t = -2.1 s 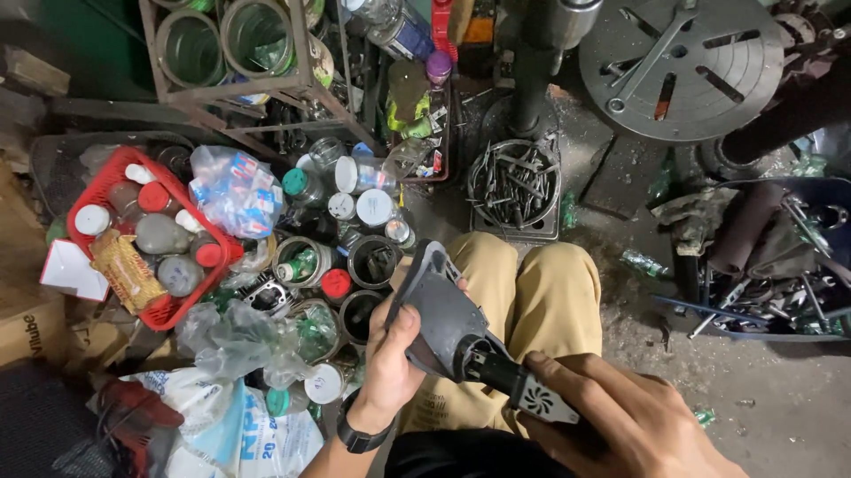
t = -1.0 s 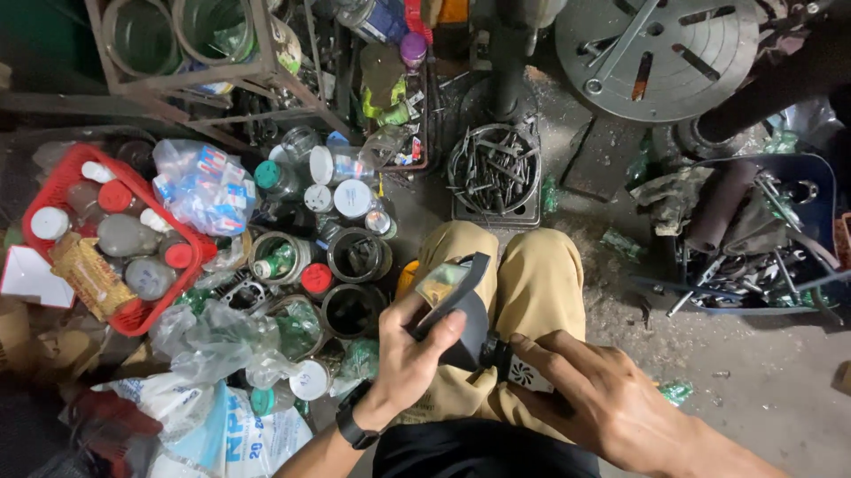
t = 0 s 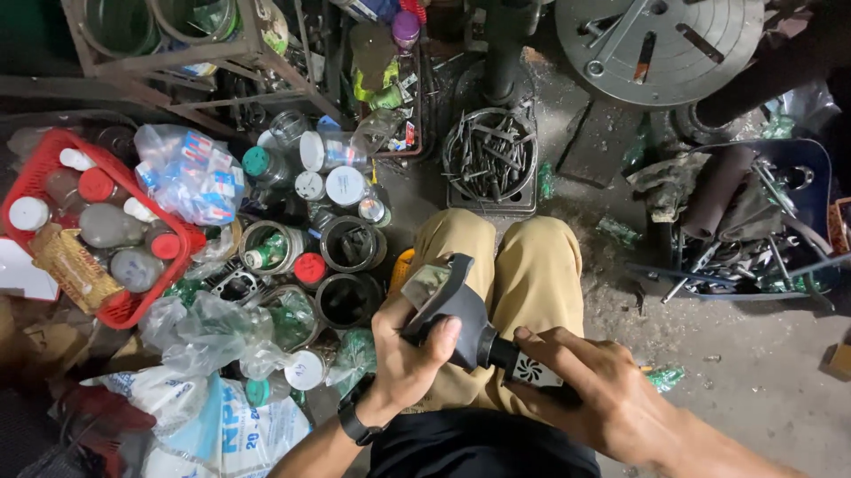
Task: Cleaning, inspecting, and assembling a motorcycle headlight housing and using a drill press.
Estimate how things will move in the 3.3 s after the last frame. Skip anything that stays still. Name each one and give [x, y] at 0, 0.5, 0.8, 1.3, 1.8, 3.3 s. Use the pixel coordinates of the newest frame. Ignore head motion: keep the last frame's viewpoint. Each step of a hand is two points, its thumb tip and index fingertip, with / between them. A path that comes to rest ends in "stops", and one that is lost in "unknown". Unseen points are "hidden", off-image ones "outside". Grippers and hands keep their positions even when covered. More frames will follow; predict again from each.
motorcycle headlight reflector housing: [447, 311] [460, 322] [450, 317] [441, 266] [343, 249] [220, 265]
black LED bulb with silver fan end: [524, 365] [525, 368] [520, 357] [504, 283] [329, 225] [312, 257]
left hand: [456, 322]/[451, 289] [477, 342]/[468, 288] [459, 335]/[452, 282] [422, 236]/[435, 225] [276, 232]/[322, 207] [231, 282]/[204, 220]
right hand: [522, 396]/[523, 342] [516, 395]/[522, 339] [510, 388]/[512, 331] [502, 336]/[493, 237] outside [327, 291]/[289, 234]

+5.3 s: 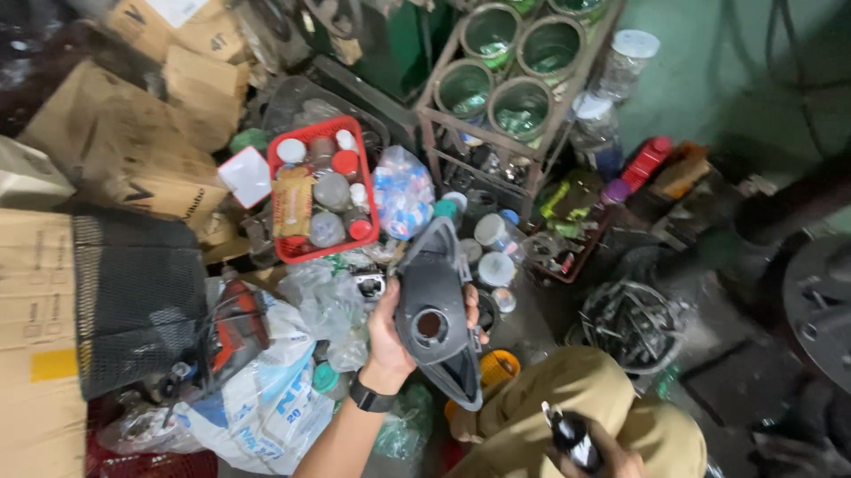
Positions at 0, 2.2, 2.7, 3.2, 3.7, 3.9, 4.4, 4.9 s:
motorcycle headlight reflector housing: [436, 311] [498, 320] [456, 331] [477, 357] [485, 360] [483, 358] [482, 363] [488, 375]
left hand: [387, 276]/[461, 281] [465, 365]/[488, 304] [461, 396]/[480, 317] [505, 440]/[495, 298] [504, 441]/[502, 307] [499, 430]/[504, 306] [498, 441]/[502, 306] [499, 455]/[505, 315]

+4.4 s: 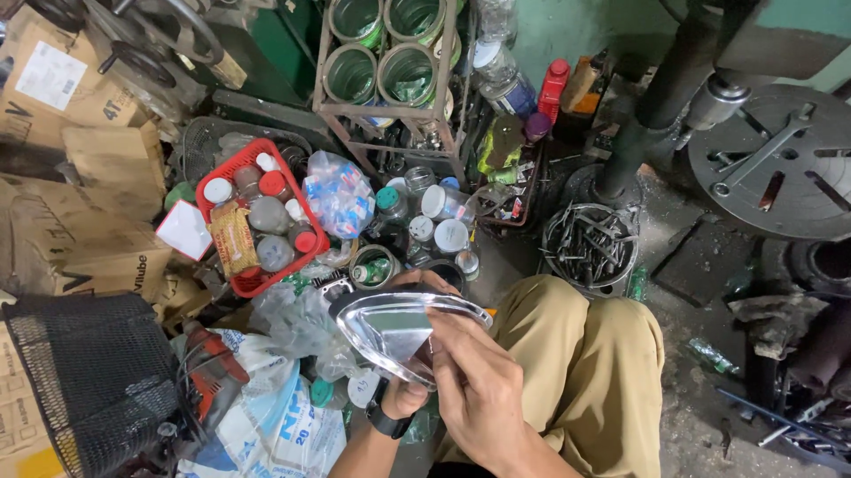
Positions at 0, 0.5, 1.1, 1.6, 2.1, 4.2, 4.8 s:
motorcycle headlight reflector housing: [399, 332] [407, 341] [414, 356] [416, 355] [410, 350] [400, 309] [444, 328]
left hand: [423, 397]/[414, 274] [425, 409]/[418, 282] [429, 422]/[419, 290] [438, 418]/[426, 288] [430, 418]/[427, 290] [362, 337]/[417, 278] [407, 376]/[436, 340]
right hand: [441, 345]/[433, 320] [441, 362]/[431, 349] [439, 368]/[431, 355] [444, 362]/[445, 337] [443, 360]/[441, 330] unknown

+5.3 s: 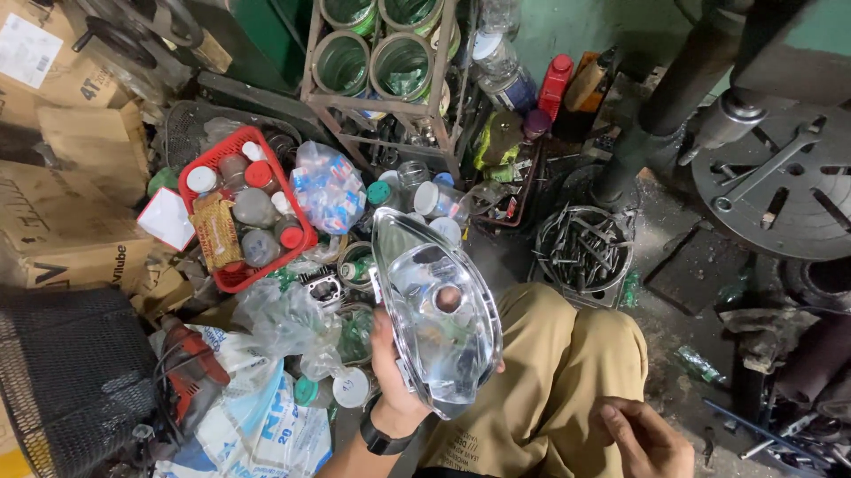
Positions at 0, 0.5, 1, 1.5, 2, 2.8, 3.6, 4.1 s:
motorcycle headlight reflector housing: [437, 312] [449, 318] [496, 340] [516, 334] [541, 338] [487, 323] [528, 344] [548, 355]
left hand: [370, 312]/[448, 282] [386, 319]/[466, 295] [450, 371]/[463, 307] [500, 379]/[500, 293] [534, 384]/[522, 303] [440, 318]/[484, 309] [507, 386]/[504, 307] [533, 395]/[508, 313]
right hand: [610, 410]/[606, 405] [606, 419]/[605, 409] [558, 426]/[561, 399] [520, 392]/[512, 345] [539, 400]/[532, 359] [768, 368]/[748, 358] [536, 400]/[528, 368] [556, 398]/[548, 375]

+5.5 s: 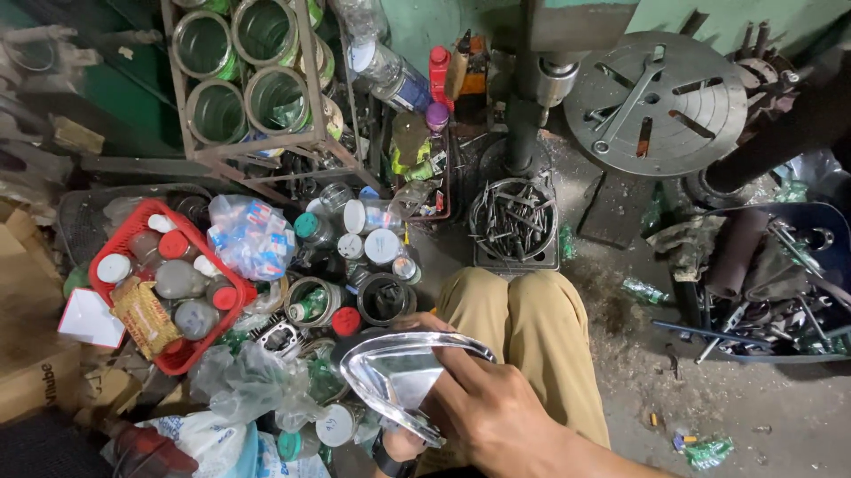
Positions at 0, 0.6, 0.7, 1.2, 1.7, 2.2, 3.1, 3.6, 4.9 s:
motorcycle headlight reflector housing: [406, 376] [374, 360] [383, 359] [420, 367] [434, 359] [433, 361] [440, 348] [480, 341] [496, 353]
left hand: [424, 433]/[432, 342] [353, 377]/[385, 301] [352, 382]/[385, 300] [420, 351]/[425, 313] [398, 357]/[446, 311] [405, 346]/[434, 310] [398, 345]/[440, 292] [462, 350]/[481, 291] [471, 325]/[490, 305]
right hand: [440, 413]/[427, 378] [604, 365]/[623, 331] [664, 328]/[672, 293] [443, 377]/[447, 366] [452, 369]/[466, 365] [472, 376]/[480, 372] [464, 366]/[460, 349] [482, 358]/[477, 347] [491, 374]/[502, 360]

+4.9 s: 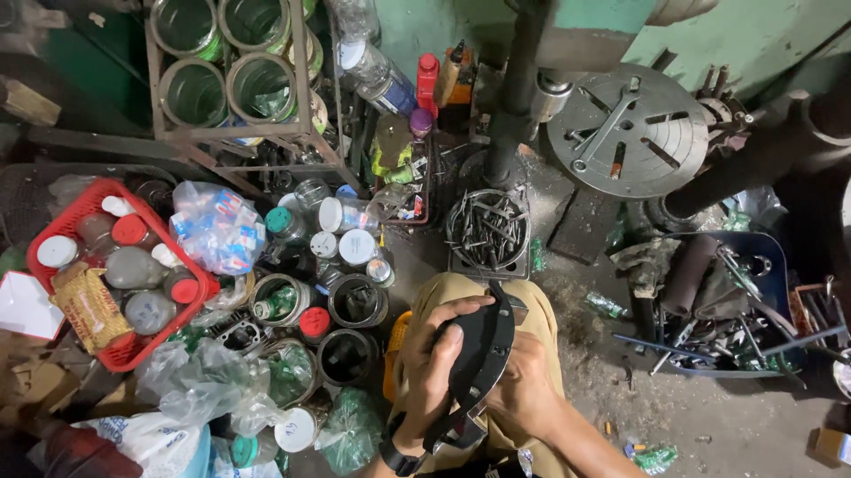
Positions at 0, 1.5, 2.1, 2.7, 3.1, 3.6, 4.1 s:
motorcycle headlight reflector housing: [476, 358] [473, 358] [417, 354] [432, 358] [446, 350] [470, 331] [455, 329]
left hand: [455, 330]/[473, 310] [457, 328]/[476, 312] [379, 306]/[414, 290] [383, 316]/[425, 298] [410, 336]/[435, 302] [450, 322]/[446, 298] [410, 310]/[443, 292]
right hand: [468, 380]/[480, 366] [474, 377]/[475, 361] [646, 333]/[613, 337] [514, 418]/[505, 378] [446, 382]/[438, 367] [463, 361]/[472, 352] [475, 382]/[466, 365]

